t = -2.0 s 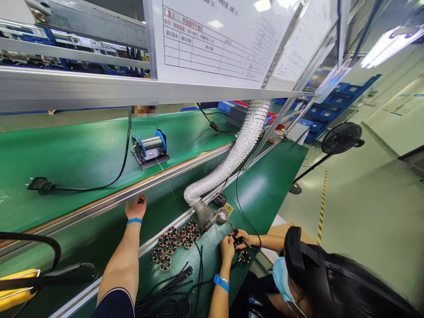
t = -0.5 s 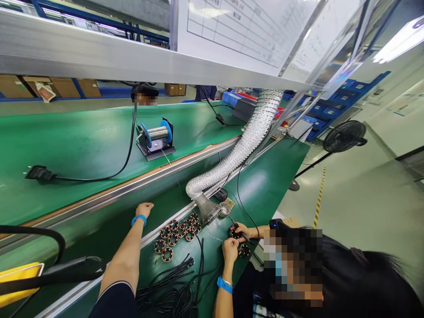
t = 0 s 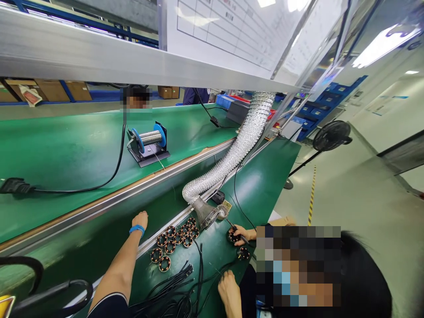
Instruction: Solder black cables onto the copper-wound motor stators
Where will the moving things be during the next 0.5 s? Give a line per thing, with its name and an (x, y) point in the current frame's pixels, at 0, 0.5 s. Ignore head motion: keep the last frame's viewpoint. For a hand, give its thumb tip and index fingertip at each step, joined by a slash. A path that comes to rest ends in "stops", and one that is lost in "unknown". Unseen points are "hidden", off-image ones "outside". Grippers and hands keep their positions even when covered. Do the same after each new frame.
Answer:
left hand: (147, 207)/(147, 206) (136, 205)/(139, 204)

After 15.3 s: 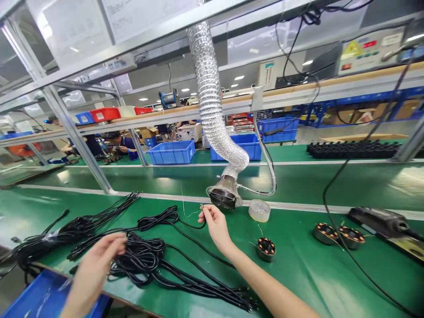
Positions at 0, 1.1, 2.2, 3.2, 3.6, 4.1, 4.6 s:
left hand: (140, 234)/(140, 230) (200, 206)/(200, 204) (205, 209)/(200, 200) (198, 205)/(197, 205) (201, 208)/(201, 207) (205, 211)/(202, 203) (207, 215)/(207, 214)
right hand: (204, 207)/(201, 210) (207, 211)/(205, 215) (208, 211)/(207, 212) (204, 216)/(202, 219) (204, 215)/(203, 219) stops

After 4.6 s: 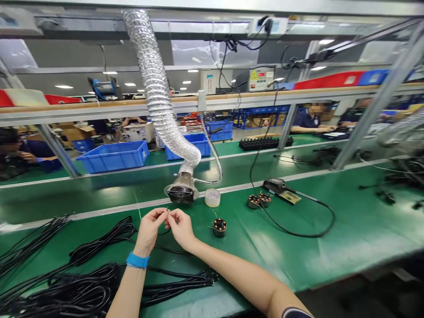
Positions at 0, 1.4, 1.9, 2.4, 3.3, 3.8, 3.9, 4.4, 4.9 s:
black coiled cable: (106, 240) hidden (142, 239) (129, 233) (136, 219) (136, 219) (138, 218) (116, 230) (132, 221)
gray soldering iron: (293, 191) (293, 191) (312, 201) (236, 234) (225, 237) (224, 236) stops
copper-wound motor stator: (219, 227) (219, 227) (219, 227) (219, 228) (214, 227) (213, 226) (214, 226) (213, 225) (211, 223)
thin silver solder wire: (138, 203) (138, 203) (138, 203) (138, 203) (138, 203) (138, 203) (138, 203) (144, 193) (163, 186)
right hand: (168, 214)/(167, 219) (306, 189)/(301, 189) (306, 188)/(305, 188) (229, 233)/(224, 218) (217, 231)/(214, 216) (217, 230)/(214, 216) (217, 230)/(213, 216) (215, 229)/(213, 215) (213, 228)/(210, 213)

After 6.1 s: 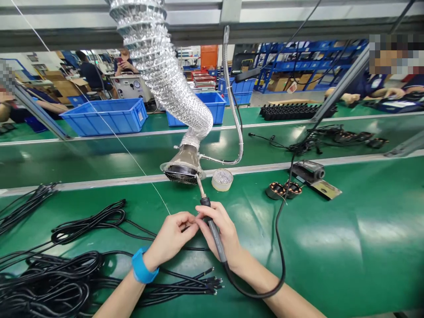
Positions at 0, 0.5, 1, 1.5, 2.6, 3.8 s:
black coiled cable: (91, 224) (98, 222) stops
gray soldering iron: (213, 230) (223, 224) (241, 226) (242, 224) (214, 225) (215, 224)
left hand: (200, 224)/(200, 229) (196, 214)/(194, 220) (195, 211)/(193, 217) (196, 211)/(193, 217) (195, 212)/(194, 219) (198, 215)/(194, 224)
right hand: (203, 220)/(197, 208) (212, 213)/(208, 201) (221, 215)/(213, 217) (223, 214)/(214, 215) (206, 218)/(199, 205) (205, 218)/(200, 203)

